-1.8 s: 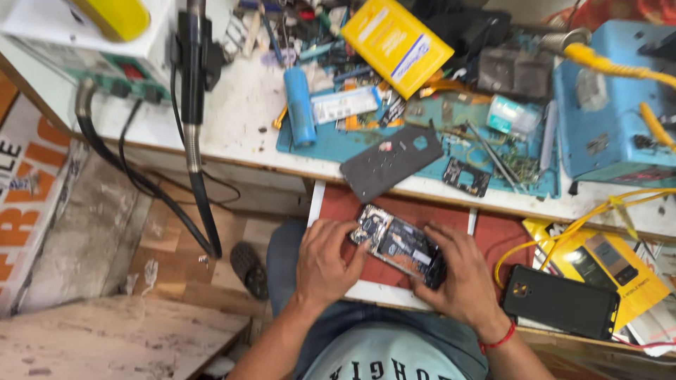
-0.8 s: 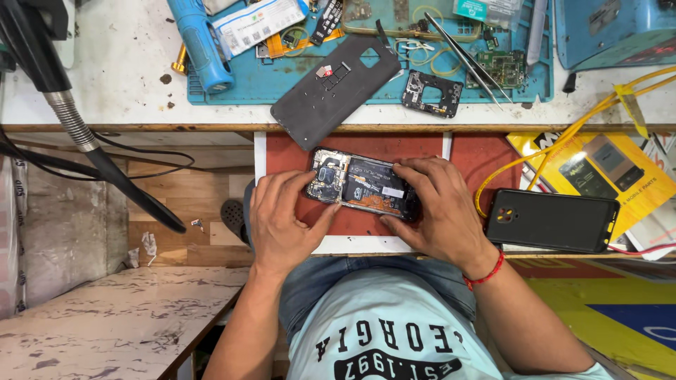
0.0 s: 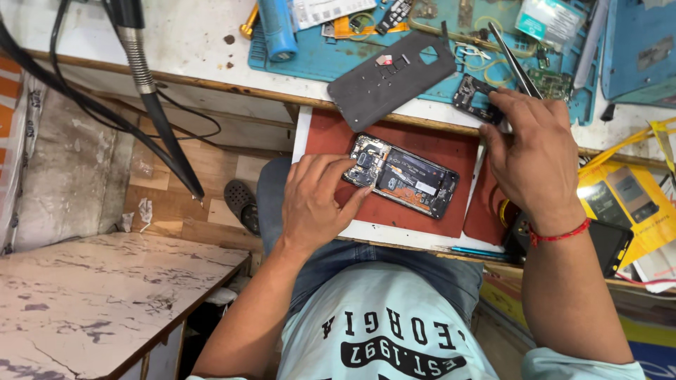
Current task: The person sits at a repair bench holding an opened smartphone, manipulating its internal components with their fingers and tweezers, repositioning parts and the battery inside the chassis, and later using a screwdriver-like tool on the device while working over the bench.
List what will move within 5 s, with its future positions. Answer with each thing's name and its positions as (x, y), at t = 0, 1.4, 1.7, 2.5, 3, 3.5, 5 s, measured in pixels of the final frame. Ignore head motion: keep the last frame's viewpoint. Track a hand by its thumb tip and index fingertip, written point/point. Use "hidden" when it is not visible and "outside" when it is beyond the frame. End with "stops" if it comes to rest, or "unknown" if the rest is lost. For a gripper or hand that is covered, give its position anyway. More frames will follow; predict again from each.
small black motherboard cover plate: (477, 99) (450, 146) (439, 195) (421, 195) (412, 189) (404, 180) (403, 179)
left hand: (365, 190)/(353, 162) (361, 183)/(353, 172) (383, 205)/(371, 175) (396, 208)/(394, 199) (389, 193)/(387, 182) (380, 187)/(376, 181) (375, 181)/(376, 181)
right hand: (484, 129)/(493, 100) (468, 163)/(475, 146) (448, 187)/(452, 182) (435, 199)/(448, 189) (423, 204)/(436, 173) (430, 188)/(431, 172) (431, 190)/(476, 157)

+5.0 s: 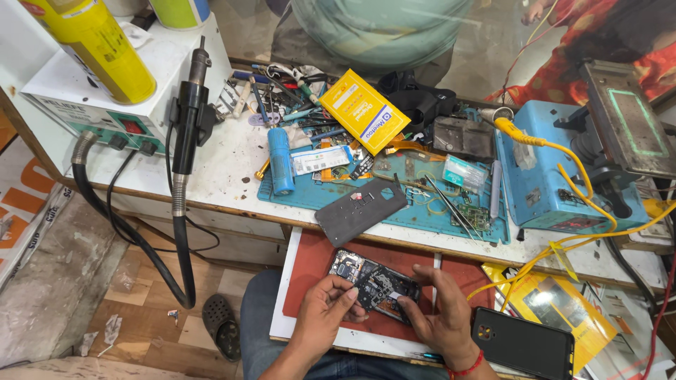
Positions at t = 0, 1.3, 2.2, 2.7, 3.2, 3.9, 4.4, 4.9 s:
opened smartphone: (375, 282) (375, 282) (375, 282) (373, 286) (373, 287) (375, 286) (375, 294) (377, 296)
small black motherboard cover plate: (377, 288) (402, 276) (407, 278) (393, 283) (397, 284) (413, 272) (396, 286) (358, 277)
left hand: (354, 291)/(355, 291) (356, 295)/(355, 285) (360, 307)/(354, 298) (351, 301)/(336, 270) (351, 299)/(336, 269) (355, 305)/(335, 270) (356, 313)/(338, 272) (355, 316)/(339, 290)
right hand: (402, 299)/(431, 268) (425, 291)/(432, 286) (424, 293)/(428, 293) (415, 296)/(416, 292) (411, 293)/(415, 285) (417, 278)/(420, 265) (406, 288)/(406, 276) (372, 269)/(369, 260)

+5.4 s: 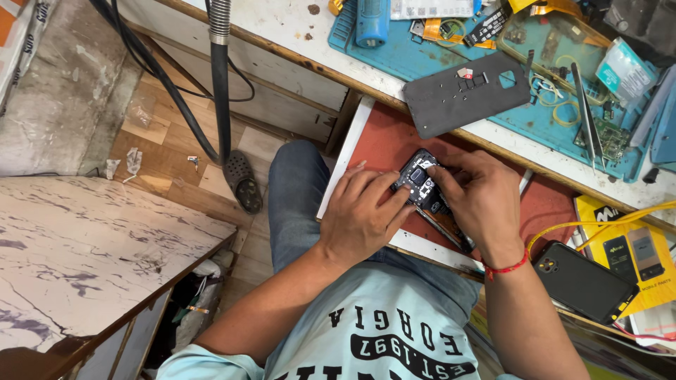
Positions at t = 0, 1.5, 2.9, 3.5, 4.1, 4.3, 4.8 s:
opened smartphone: (435, 203) (422, 228) (428, 280) (420, 281) (419, 280) stops
small black motherboard cover plate: (419, 177) (418, 196) (446, 250) (437, 253) (434, 249) (431, 247) (431, 254)
left hand: (410, 210)/(406, 190) (401, 213)/(387, 172) (425, 243)/(430, 246) (424, 247)/(425, 248) (410, 258)/(422, 249) (401, 257)/(408, 248) (419, 255)/(417, 247)
right hand: (433, 170)/(442, 160) (403, 259)/(431, 207) (450, 276)/(463, 242) (442, 264)/(445, 242) (442, 268)/(444, 237) (443, 268)/(445, 236) (437, 271)/(440, 244)

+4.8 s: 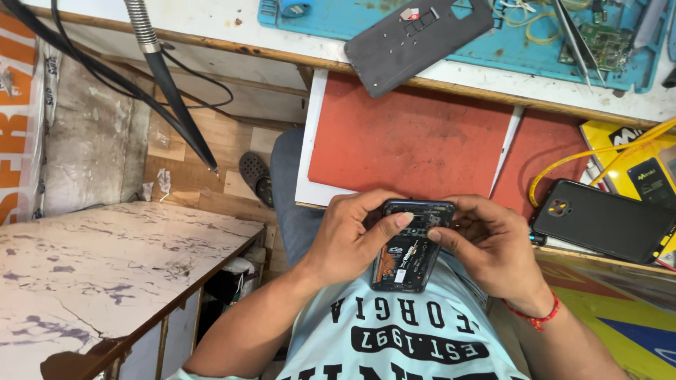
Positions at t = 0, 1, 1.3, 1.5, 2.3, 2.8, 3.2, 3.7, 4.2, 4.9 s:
opened smartphone: (410, 245) (412, 254) (403, 240) (399, 232) (408, 165) (412, 154) (422, 155) stops
small black motherboard cover plate: (418, 217) (421, 226) (406, 211) (401, 198) (369, 145) (373, 147) (382, 147) stops
teal precision screwdriver: (536, 239) (536, 239) (536, 239) (536, 239) (536, 239) (536, 239) (536, 239) (483, 231) (561, 159) (455, 4)
left hand: (404, 220)/(406, 212) (415, 217)/(419, 212) (389, 200)/(395, 200) (394, 221)/(392, 201) (368, 165)/(369, 149) (371, 180)/(352, 137) (371, 182)/(358, 154) (368, 182)/(353, 156) (374, 141)/(353, 117) (370, 122)/(351, 98)
right hand: (438, 234)/(437, 206) (437, 219)/(431, 215) (427, 228)/(420, 205) (428, 220)/(420, 197) (451, 184)/(450, 150) (455, 162)/(464, 130) (490, 234)/(492, 211) (499, 251)/(507, 225) (557, 171)/(554, 168) (460, 28)/(466, 18)

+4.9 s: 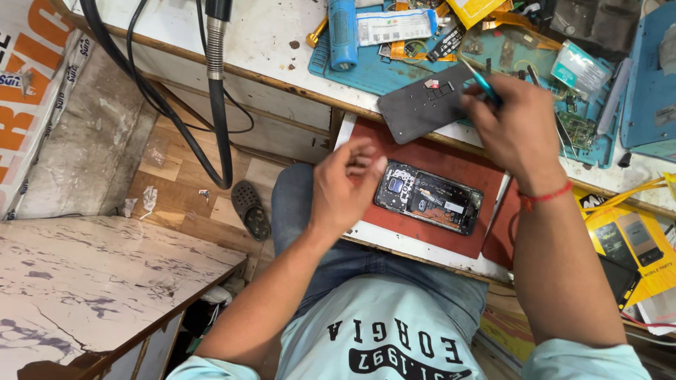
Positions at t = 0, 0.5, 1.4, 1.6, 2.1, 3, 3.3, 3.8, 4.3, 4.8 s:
opened smartphone: (428, 197) (418, 196) (424, 197) (425, 201) (428, 208) stops
small black motherboard cover plate: (395, 186) (394, 188) (401, 190) (402, 195) (406, 204) (402, 210) (399, 210) (400, 210) (404, 208) (405, 203)
dark grey phone back panel: (431, 102) (434, 102) (415, 127) (404, 148) (364, 173) (384, 156) stops
teal precision screwdriver: (483, 83) (442, 196) (452, 189) (455, 192) (456, 199) (447, 202) (442, 199) (432, 162) (408, 159) (394, 166)
left hand: (387, 164)/(371, 142) (391, 126)/(392, 135) (366, 150)/(368, 153) (351, 174)/(354, 176) (314, 196)/(314, 195) (344, 166)/(338, 171) (353, 164)/(342, 171) (364, 189)/(356, 187) (395, 236)/(392, 217) (393, 232)/(392, 212)
right hand: (466, 100)/(472, 94) (421, 234)/(434, 176) (426, 230)/(442, 174) (431, 232)/(447, 182) (438, 239)/(447, 185) (440, 241)/(439, 185) (438, 241)/(433, 184) (420, 172)/(425, 168) (405, 166)/(410, 159) (409, 167)/(401, 158)

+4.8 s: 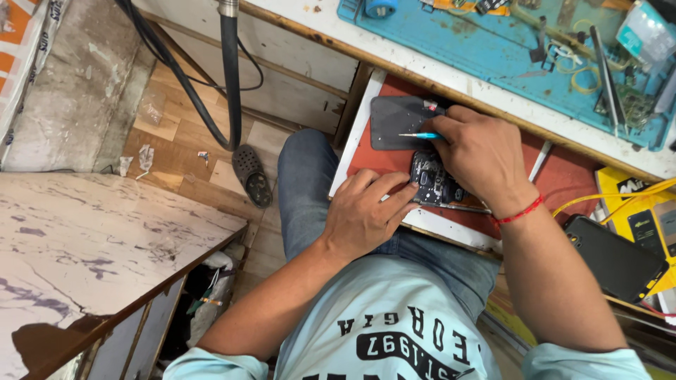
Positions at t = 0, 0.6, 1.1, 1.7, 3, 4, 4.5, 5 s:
teal precision screwdriver: (425, 135) (441, 131) (436, 132) (433, 136) (458, 166) (457, 188) (520, 143) (556, 161)
left hand: (413, 207)/(415, 186) (414, 206)/(415, 185) (414, 207)/(416, 186) (414, 208)/(416, 186) (438, 208)/(433, 179) (434, 209)/(434, 180) (436, 208)/(434, 179) (435, 203)/(435, 179)
right hand: (435, 138)/(427, 128) (438, 136)/(442, 130) (434, 136)/(436, 130) (439, 142)/(431, 129) (456, 171)/(454, 160) (453, 177)/(449, 162) (502, 162)/(506, 137) (548, 162)/(583, 155)

